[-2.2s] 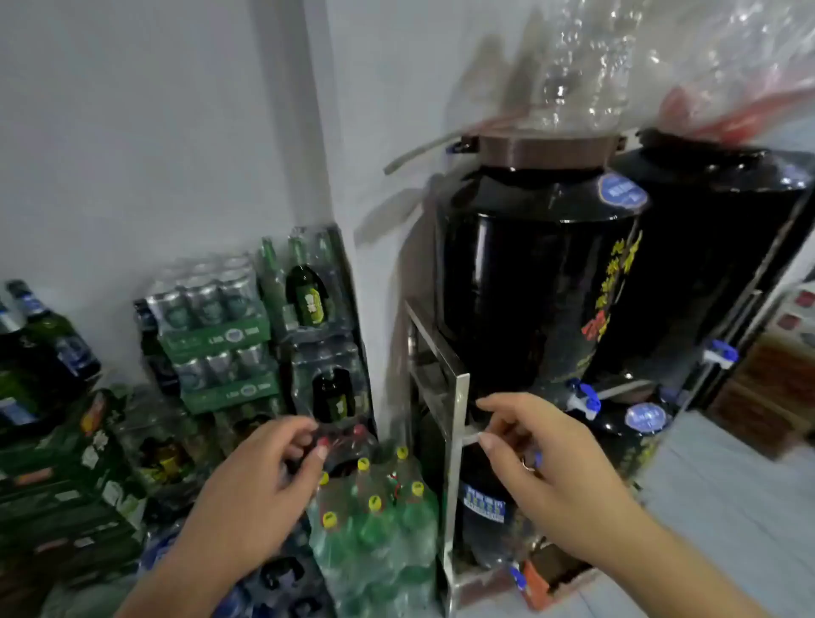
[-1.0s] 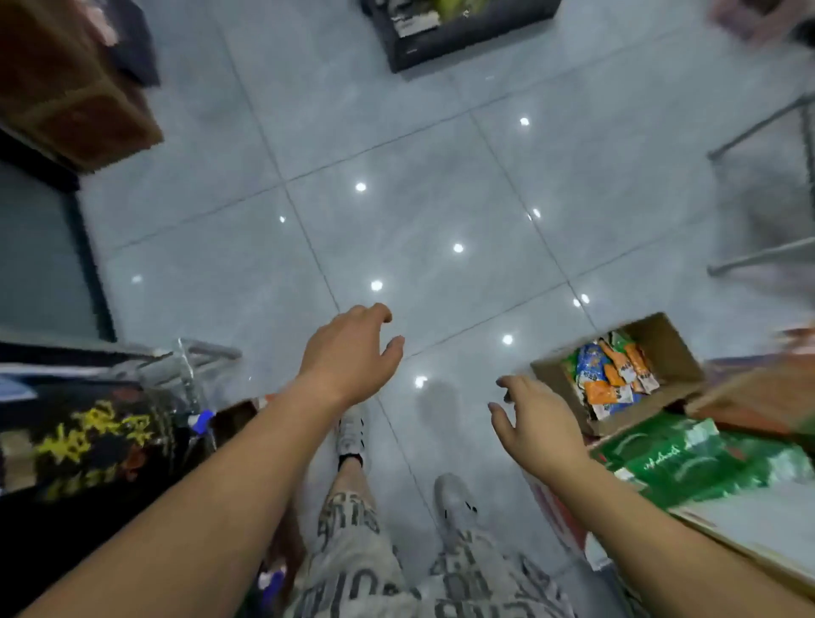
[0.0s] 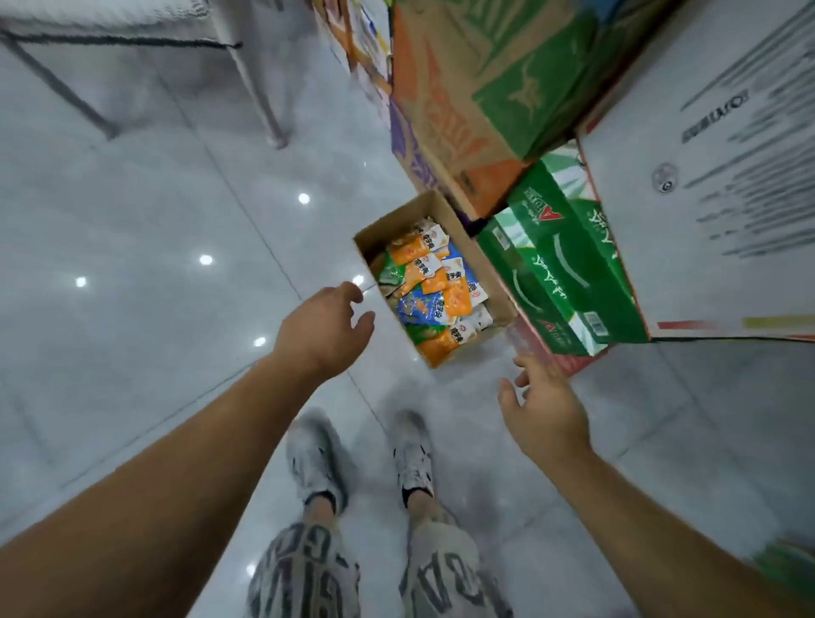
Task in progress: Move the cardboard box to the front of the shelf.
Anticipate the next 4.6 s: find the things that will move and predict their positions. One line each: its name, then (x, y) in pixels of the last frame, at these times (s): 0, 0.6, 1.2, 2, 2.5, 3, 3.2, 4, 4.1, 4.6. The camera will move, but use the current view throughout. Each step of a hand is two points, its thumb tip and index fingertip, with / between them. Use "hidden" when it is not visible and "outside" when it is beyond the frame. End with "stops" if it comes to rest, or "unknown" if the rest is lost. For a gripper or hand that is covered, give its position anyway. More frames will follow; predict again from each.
open brown cardboard box: (433, 279) (436, 280) (435, 285) (244, 290) outside outside outside hidden hidden hidden
left hand: (372, 309)/(359, 296) (389, 229)/(386, 213) (384, 229)/(396, 210) (68, 328)/(57, 288) outside outside outside unknown
right hand: (505, 384)/(515, 365) (462, 336)/(485, 342) (470, 339)/(500, 333) (345, 258)/(344, 208) outside outside outside unknown

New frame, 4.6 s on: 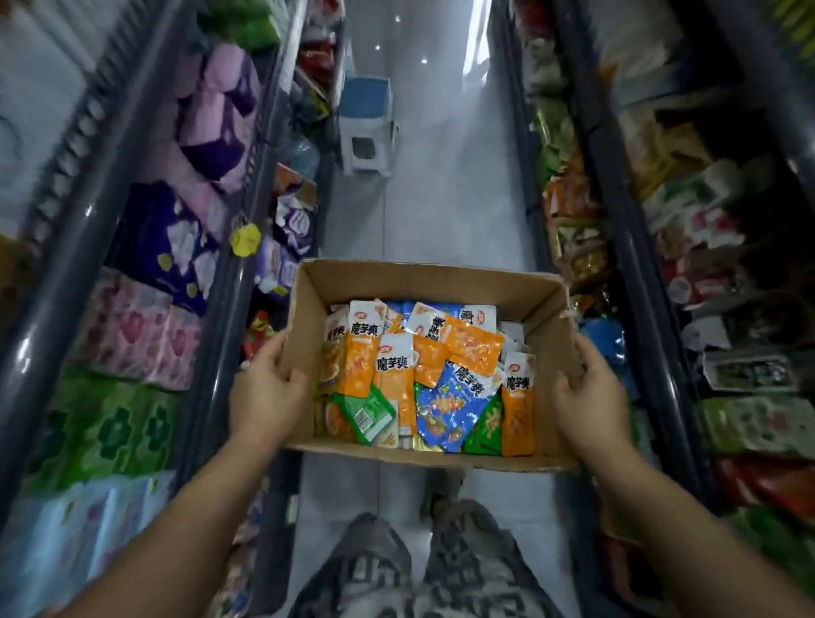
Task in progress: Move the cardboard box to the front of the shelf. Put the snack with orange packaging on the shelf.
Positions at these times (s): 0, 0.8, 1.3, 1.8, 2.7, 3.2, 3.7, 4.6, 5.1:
open brown cardboard box: (433, 366) (445, 17) outside (515, 10) (484, 110) stops
bunch of orange snack packets: (461, 340) (461, 340) (461, 340) (461, 340) (461, 340) (461, 340) (461, 340) (500, 106) (488, 75)
left hand: (296, 373)/(292, 328) outside outside outside (480, 78)/(491, 77) (478, 82)/(489, 83) (479, 78)/(489, 77) (489, 89)/(496, 91) (487, 77)/(491, 76)
right hand: (564, 377)/(569, 332) (515, 23)/(533, 9) (550, 3)/(569, 3) (529, 33)/(549, 37) (485, 131)/(497, 134) (479, 135)/(499, 137) (481, 122)/(487, 123) (498, 108)/(500, 106) (480, 115)/(482, 121)

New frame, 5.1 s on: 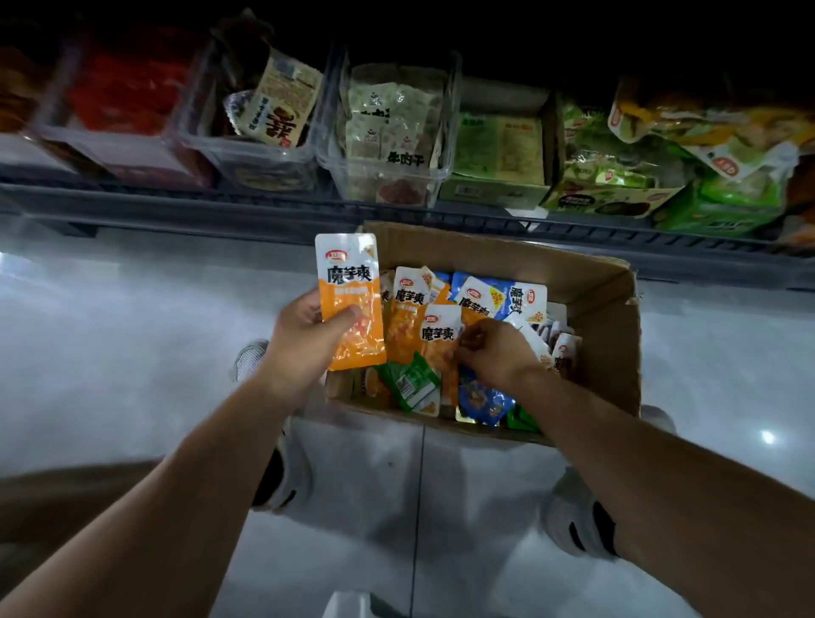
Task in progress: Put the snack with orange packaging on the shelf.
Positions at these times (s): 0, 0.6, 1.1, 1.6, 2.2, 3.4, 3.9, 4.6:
bunch of orange snack packets: (352, 301) (362, 297) (399, 316) (364, 296) (363, 301) (336, 287) (329, 289) (367, 299)
left hand: (357, 307)/(361, 294) (370, 305)/(375, 301) (415, 322)/(416, 305) (365, 311)/(365, 289) (364, 311)/(365, 292) (338, 305)/(337, 282) (329, 302)/(324, 279) (372, 313)/(363, 292)
right hand: (450, 349)/(461, 345) (520, 315)/(526, 312) (478, 295)/(469, 299) (478, 316)/(481, 308) (499, 309)/(513, 309) (452, 324)/(458, 318) (414, 311)/(422, 302) (390, 308)/(399, 309)

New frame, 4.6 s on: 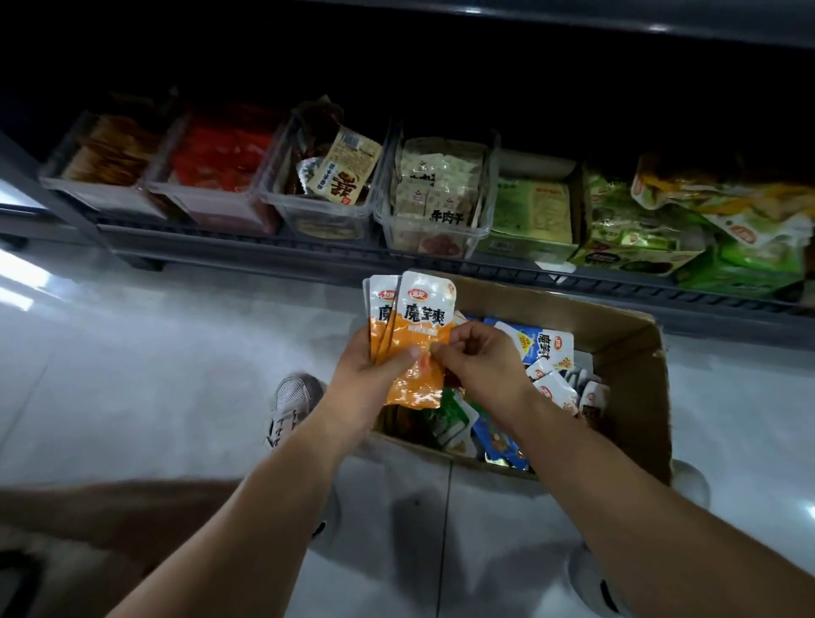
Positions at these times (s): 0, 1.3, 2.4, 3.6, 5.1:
bunch of orange snack packets: (413, 339) (380, 327) (571, 317) outside outside
left hand: (417, 352)/(408, 332) (385, 344)/(373, 321) (552, 315)/(558, 288) unknown
right hand: (433, 348)/(442, 349) (544, 334)/(535, 337) (594, 341)/(601, 333) unknown

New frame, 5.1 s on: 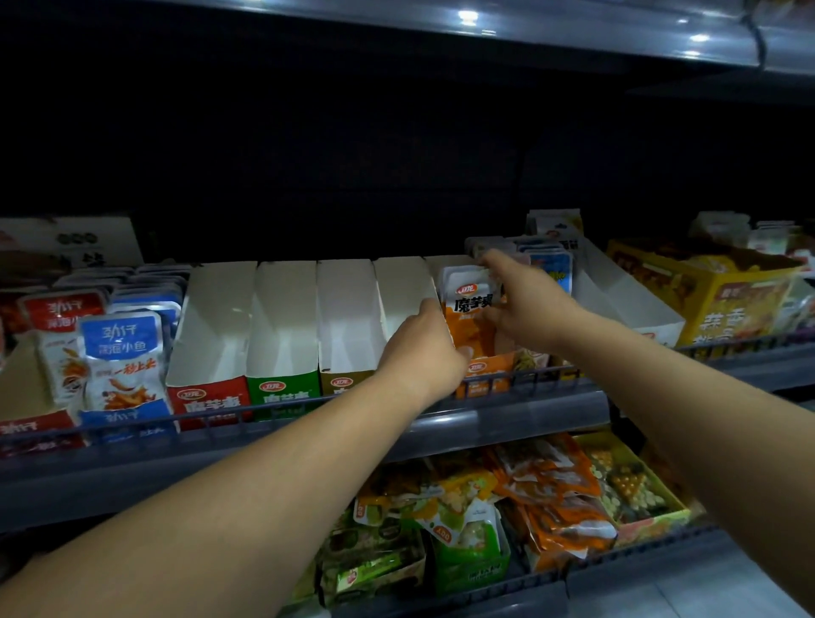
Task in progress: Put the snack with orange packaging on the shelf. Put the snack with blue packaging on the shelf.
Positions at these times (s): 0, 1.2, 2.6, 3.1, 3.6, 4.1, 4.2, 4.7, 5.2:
bunch of orange snack packets: (472, 310) (453, 292) hidden hidden hidden hidden hidden hidden hidden
left hand: (472, 344)/(444, 308) (468, 346)/(442, 310) outside outside outside outside outside outside outside
right hand: (480, 310)/(475, 261) (456, 293)/(448, 229) outside outside outside outside outside outside outside

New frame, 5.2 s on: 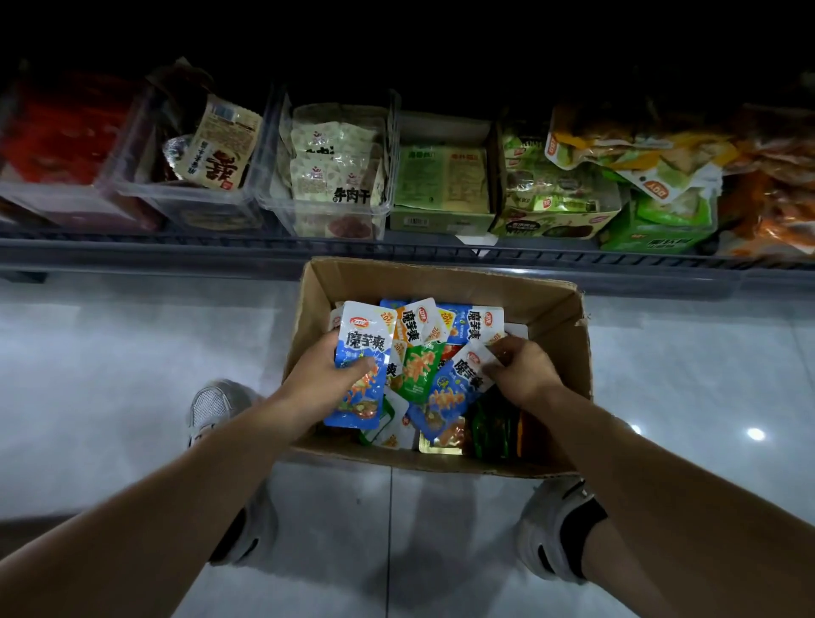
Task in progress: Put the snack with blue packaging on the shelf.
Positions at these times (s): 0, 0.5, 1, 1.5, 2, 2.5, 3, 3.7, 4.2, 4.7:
bunch of blue snack packets: (360, 366) (400, 374) (367, 372) (392, 359) (422, 297) hidden hidden hidden outside outside
left hand: (372, 354)/(373, 337) (409, 372)/(407, 345) (375, 367)/(370, 343) (397, 353)/(399, 329) (412, 285)/(425, 261) outside unknown
right hand: (483, 361)/(483, 352) (432, 324)/(433, 315) (485, 327)/(503, 321) (495, 283)/(492, 281) (450, 300)/(460, 274) outside unknown

